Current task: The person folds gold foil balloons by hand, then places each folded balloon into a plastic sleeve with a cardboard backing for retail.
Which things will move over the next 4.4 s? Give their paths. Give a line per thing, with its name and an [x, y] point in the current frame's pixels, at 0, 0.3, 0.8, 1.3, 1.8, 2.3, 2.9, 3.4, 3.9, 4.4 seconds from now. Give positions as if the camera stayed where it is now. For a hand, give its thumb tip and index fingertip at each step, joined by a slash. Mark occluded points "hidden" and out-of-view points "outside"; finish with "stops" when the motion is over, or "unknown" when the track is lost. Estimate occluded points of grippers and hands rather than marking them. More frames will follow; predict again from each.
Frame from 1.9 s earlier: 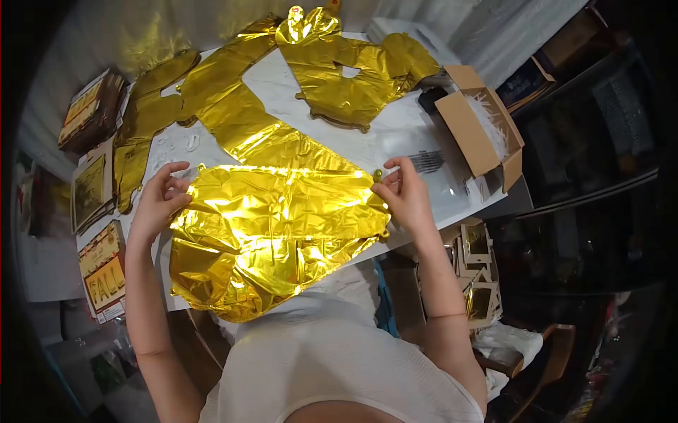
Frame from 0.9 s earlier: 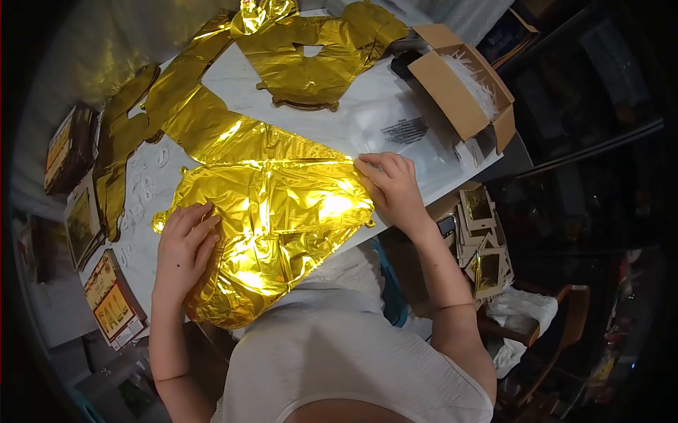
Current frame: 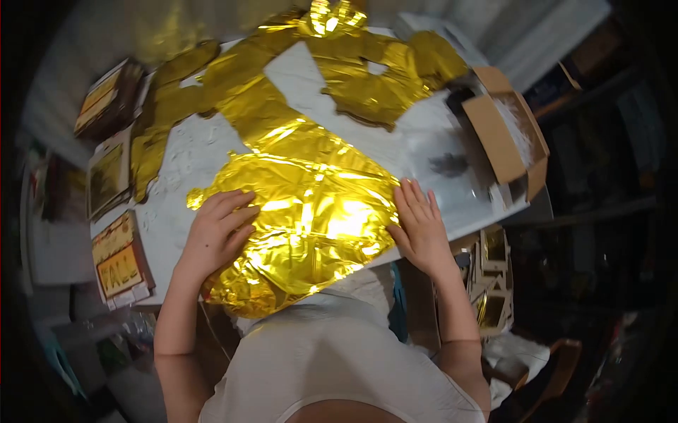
gold foil balloon bundle: [302, 222] [288, 219] [251, 240] stops
gold foil letter F balloon: [164, 108] [164, 108] [165, 115] [163, 108] [170, 108] outside [416, 53] [325, 192] [292, 207] [277, 211]
left hand: [248, 230]/[254, 210] [184, 215]/[187, 197] [145, 194]/[143, 184] [126, 159]/[127, 154] [151, 180]/[144, 158] [152, 174]/[143, 153] [200, 267]/[277, 167] [201, 156]/[204, 152] [228, 161]/[219, 163] [204, 170]/[198, 167]
right hand: [390, 229]/[396, 189] [393, 227]/[397, 189] [381, 230]/[368, 201] [135, 161]/[136, 145] [135, 114]/[145, 118] unknown

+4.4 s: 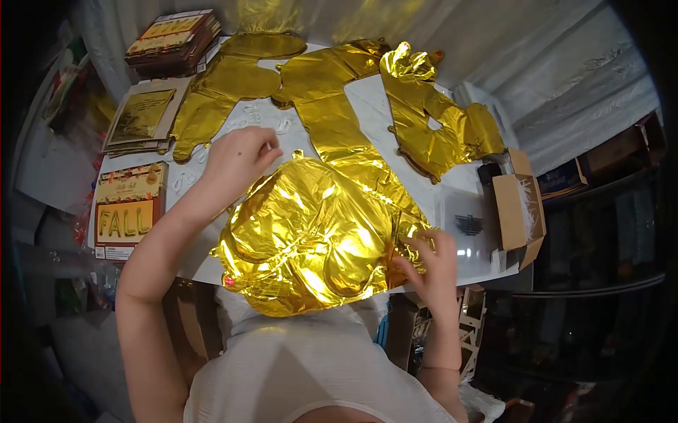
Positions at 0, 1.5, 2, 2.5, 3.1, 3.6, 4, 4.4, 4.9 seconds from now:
gold foil balloon bundle: [323, 241] [327, 236] [331, 240] [332, 245] [338, 237] [339, 231] [348, 235] [351, 237] [362, 238]
gold foil letter F balloon: [316, 220] [313, 218] [319, 220] [323, 238] hidden hidden hidden hidden hidden
left hand: [277, 158]/[269, 153] [247, 305]/[267, 270] [241, 278]/[252, 266] [249, 302]/[254, 300] [267, 227]/[273, 212] [277, 280]/[286, 255] [302, 306]/[316, 264] [303, 304]/[311, 261] unknown
right hand: [398, 260]/[409, 238] [343, 303]/[337, 274] [361, 287]/[358, 268] [364, 296]/[359, 283] [374, 269]/[378, 270] [374, 264]/[374, 252] [381, 267]/[387, 251] [396, 271]/[402, 260] [317, 299]/[326, 254]

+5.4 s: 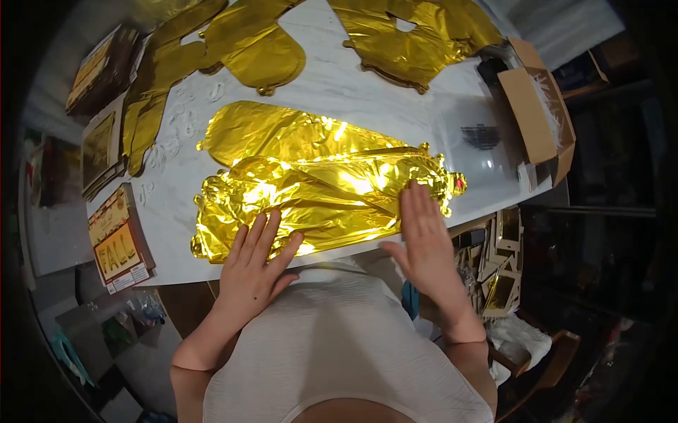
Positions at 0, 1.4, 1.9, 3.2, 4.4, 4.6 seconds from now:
gold foil balloon bundle: [320, 185] [299, 182] [299, 182] [291, 185] [294, 186] [295, 190]
left hand: [293, 281]/[298, 236] [297, 238]/[271, 188] [290, 242]/[266, 195] [292, 243]/[262, 198] [279, 224]/[247, 177] [281, 205]/[256, 157]
right hand: [385, 243]/[407, 190] [327, 236]/[300, 202] unknown

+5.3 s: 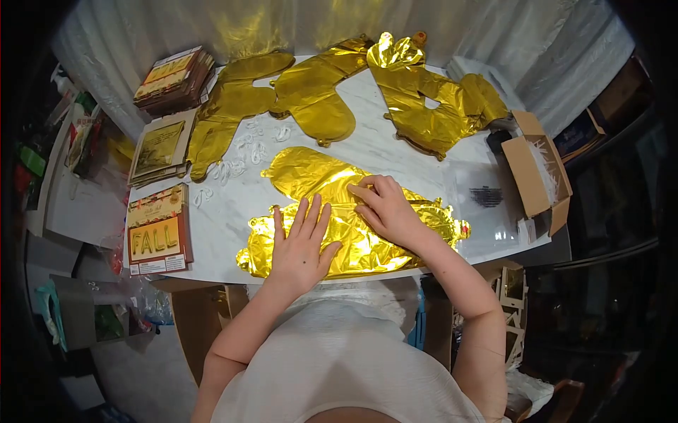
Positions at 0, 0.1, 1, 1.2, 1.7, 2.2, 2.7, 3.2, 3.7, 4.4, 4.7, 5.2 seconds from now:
left hand: [336, 244]/[325, 205] [335, 244]/[325, 205] [336, 246]/[327, 208] [336, 246]/[328, 206] [319, 253]/[315, 211] [286, 259]/[266, 224] [288, 261]/[265, 225] [293, 251]/[277, 211] [327, 246]/[312, 208] [325, 246]/[317, 209] [325, 254]/[318, 214] [323, 259]/[313, 219]
right hand: [359, 209]/[351, 187] [358, 209]/[351, 187] [407, 269]/[435, 230] [377, 253]/[397, 203] [364, 261]/[364, 216] [364, 259]/[364, 215] [346, 213]/[337, 191] [346, 214]/[335, 187] [346, 212]/[335, 187] [373, 236]/[371, 204] [375, 228]/[371, 202] [360, 239]/[358, 211]

